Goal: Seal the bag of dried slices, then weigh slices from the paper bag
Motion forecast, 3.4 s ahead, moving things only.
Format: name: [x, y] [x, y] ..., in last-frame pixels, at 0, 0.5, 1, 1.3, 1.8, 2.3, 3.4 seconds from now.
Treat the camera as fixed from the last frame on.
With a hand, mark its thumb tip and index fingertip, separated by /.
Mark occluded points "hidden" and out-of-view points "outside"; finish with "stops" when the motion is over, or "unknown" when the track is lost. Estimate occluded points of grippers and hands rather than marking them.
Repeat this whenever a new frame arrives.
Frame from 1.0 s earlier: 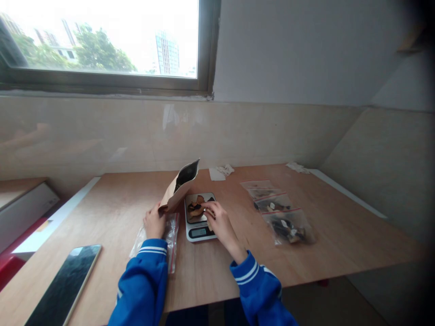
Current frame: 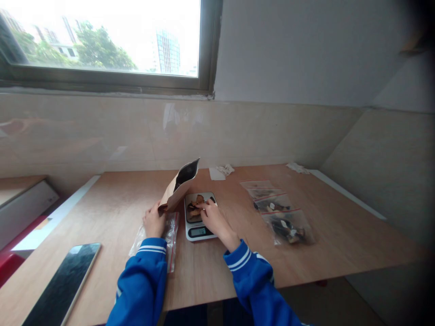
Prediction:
dried brown slice: hidden hidden hidden [198, 211] [207, 206] [233, 214] [211, 210]
right hand: [203, 211]/[195, 206] [203, 214]/[193, 207] [196, 212]/[195, 212] [199, 213]/[195, 210] [205, 202]/[202, 203] [234, 204]/[230, 204] [217, 205]/[218, 206]

